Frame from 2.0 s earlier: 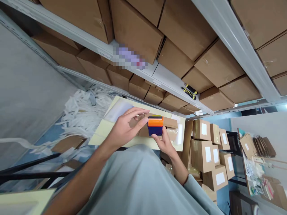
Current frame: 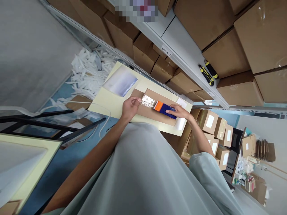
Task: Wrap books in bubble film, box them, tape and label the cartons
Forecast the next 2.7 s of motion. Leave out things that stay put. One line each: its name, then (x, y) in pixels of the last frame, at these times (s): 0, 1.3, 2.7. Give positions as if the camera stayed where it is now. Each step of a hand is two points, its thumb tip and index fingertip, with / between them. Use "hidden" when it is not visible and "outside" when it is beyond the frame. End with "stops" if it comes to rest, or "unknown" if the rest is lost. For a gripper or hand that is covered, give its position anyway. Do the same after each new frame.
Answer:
orange and blue tape dispenser: (165, 109) (162, 110) (192, 123)
left hand: (140, 100)/(139, 100) (141, 101)/(140, 95) (146, 100)/(144, 97)
right hand: (165, 112)/(170, 112) (159, 112)/(166, 113) (198, 128)/(199, 128)

